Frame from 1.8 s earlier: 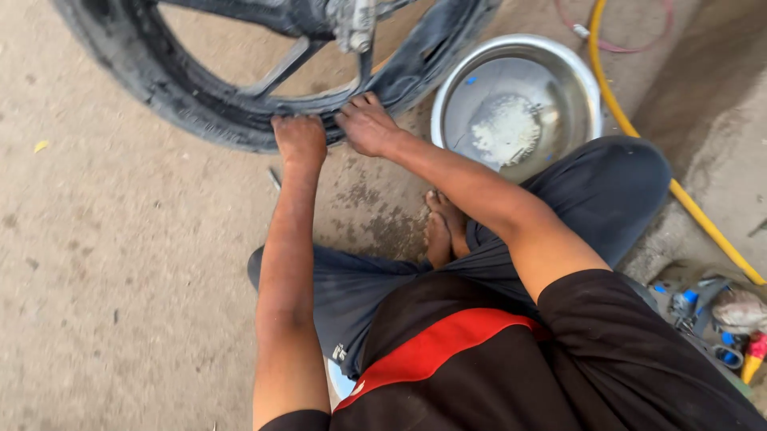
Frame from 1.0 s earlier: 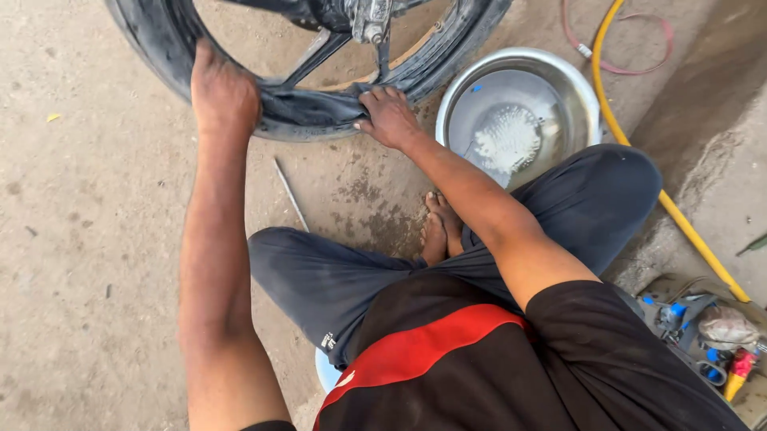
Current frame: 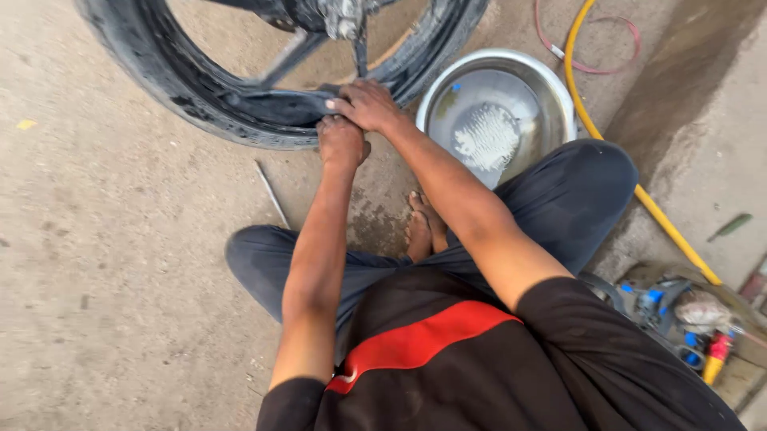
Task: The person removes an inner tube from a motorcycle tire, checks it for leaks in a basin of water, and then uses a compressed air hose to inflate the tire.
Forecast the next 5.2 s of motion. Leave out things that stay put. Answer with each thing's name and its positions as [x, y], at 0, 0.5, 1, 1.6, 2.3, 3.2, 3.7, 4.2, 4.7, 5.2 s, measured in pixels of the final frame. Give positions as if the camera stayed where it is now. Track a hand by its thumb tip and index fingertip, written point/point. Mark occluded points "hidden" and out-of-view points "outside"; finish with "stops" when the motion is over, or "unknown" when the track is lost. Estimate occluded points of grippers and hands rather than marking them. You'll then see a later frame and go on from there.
motorcycle front wheel with black tire: [300, 24] [308, 40] [316, 43] [291, 28] [315, 19] [342, 16] [347, 6] outside [321, 39] [336, 33]
black rubber inner tube: [294, 105] [300, 107] [333, 106] hidden hidden hidden hidden hidden hidden hidden
metal tire lever: hidden hidden hidden hidden hidden hidden hidden hidden [417, 99] [335, 86]
left hand: [359, 142]/[347, 123] [356, 149]/[339, 122] [323, 139]/[313, 97] [309, 131]/[305, 119] [322, 111]/[319, 109] [301, 129]/[285, 94] [240, 146]/[214, 118] [163, 9]/outside [192, 44]/[99, 51] [244, 82]/[177, 102]
right hand: [334, 108]/[343, 97] [363, 110]/[361, 102] [368, 135]/[368, 114] [364, 122]/[365, 108] [360, 115]/[359, 91] unknown

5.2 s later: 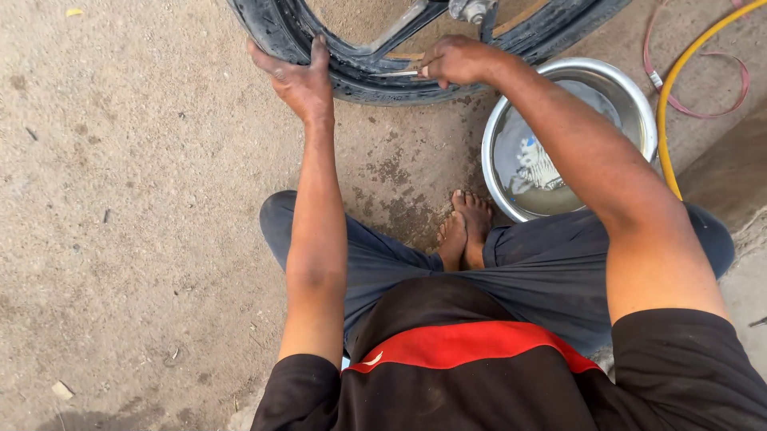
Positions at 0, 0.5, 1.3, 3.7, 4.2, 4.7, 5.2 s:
motorcycle front wheel with black tire: [431, 18] [447, 17] [436, 10] hidden hidden [474, 10] outside
metal tire lever: [410, 73] [388, 101] [257, 124] [258, 83] [390, 93] [407, 87] [339, 110]
left hand: [320, 43]/[246, 45] [330, 45]/[252, 44] [277, 5]/outside unknown
right hand: [424, 74]/[424, 72] [392, 125]/[393, 120] [295, 142]/[290, 152] [234, 124]/[241, 114] [406, 109]/[401, 102] [421, 96]/[412, 99] [308, 126]/[319, 124]

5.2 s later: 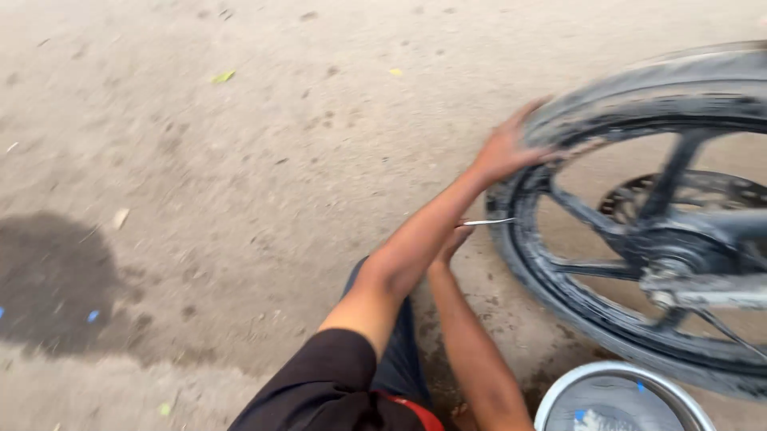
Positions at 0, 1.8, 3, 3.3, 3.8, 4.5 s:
motorcycle front wheel with black tire: [665, 239] hidden hidden [629, 241] [632, 224] [664, 230]
metal tire lever: [477, 223] [509, 230] [459, 235] [454, 226] [452, 204] [495, 169]
right hand: [448, 212]/[455, 217] [502, 248]/[499, 241] [440, 248]/[451, 240] [428, 231]/[438, 228] [417, 202]/[413, 199] [452, 180]/[448, 172]

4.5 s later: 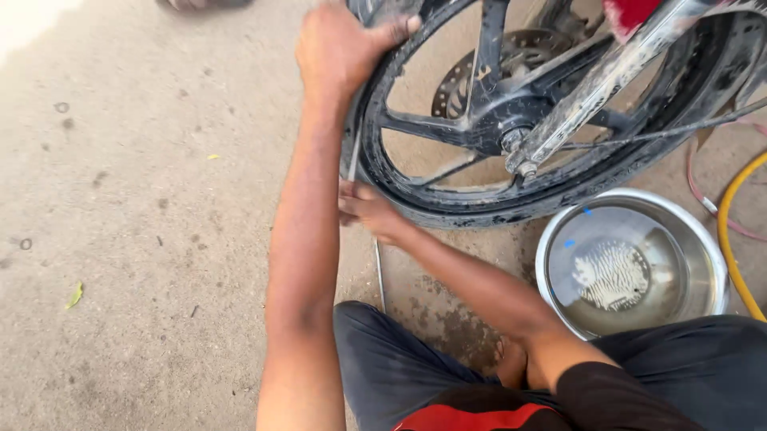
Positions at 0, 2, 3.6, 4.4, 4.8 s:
motorcycle front wheel with black tire: [503, 117] hidden [491, 100] [483, 127] [471, 114]
metal tire lever: [354, 162] [351, 177] [434, 158] [404, 189] [371, 201]
right hand: [329, 201]/[321, 196] [323, 196]/[328, 188] [455, 176]/[448, 163] [408, 208]/[404, 202] [362, 225]/[362, 218]

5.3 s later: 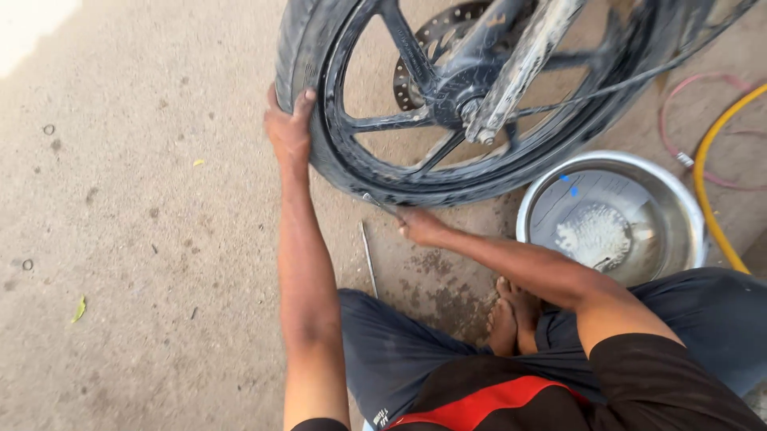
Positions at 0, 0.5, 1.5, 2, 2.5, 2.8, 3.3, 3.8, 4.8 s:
motorcycle front wheel with black tire: [458, 93] [467, 90] [456, 91] [464, 80] [467, 102] [457, 98] [456, 110] [461, 103] [466, 93]
metal tire lever: [386, 207] [407, 159] [353, 191] [376, 181] [401, 171] [399, 165] [385, 180] [358, 201] [393, 260]
left hand: [314, 94]/[281, 85] [335, 91]/[286, 81] [335, 98]/[287, 78] [339, 78]/[282, 59] [332, 67]/[301, 60] [329, 119]/[294, 106] [329, 124]/[287, 109] [340, 123]/[292, 106] [340, 13]/outside
right hand: [399, 230]/[399, 225] [425, 167]/[419, 162] [340, 215]/[345, 202] [318, 203]/[313, 205] [424, 190]/[419, 186] [419, 167]/[410, 174] [398, 186]/[389, 190] [352, 231]/[356, 215] [400, 267]/[400, 260]

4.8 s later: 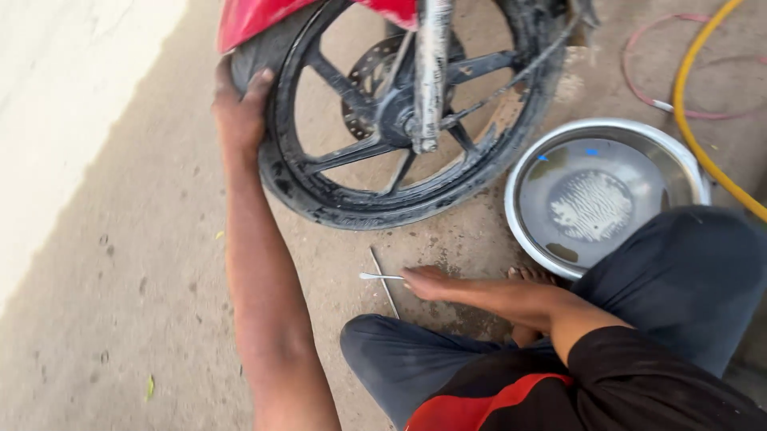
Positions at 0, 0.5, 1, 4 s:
motorcycle front wheel with black tire: [401, 110] [417, 120] [423, 131] [401, 127]
metal tire lever: [389, 277] [369, 84] hidden [337, 225]
left hand: [267, 71]/[227, 49] [297, 54]/[254, 34] [306, 64]/[266, 45] [282, 148]/[271, 151]
right hand: [397, 282]/[397, 275] [403, 115]/[387, 94] unknown

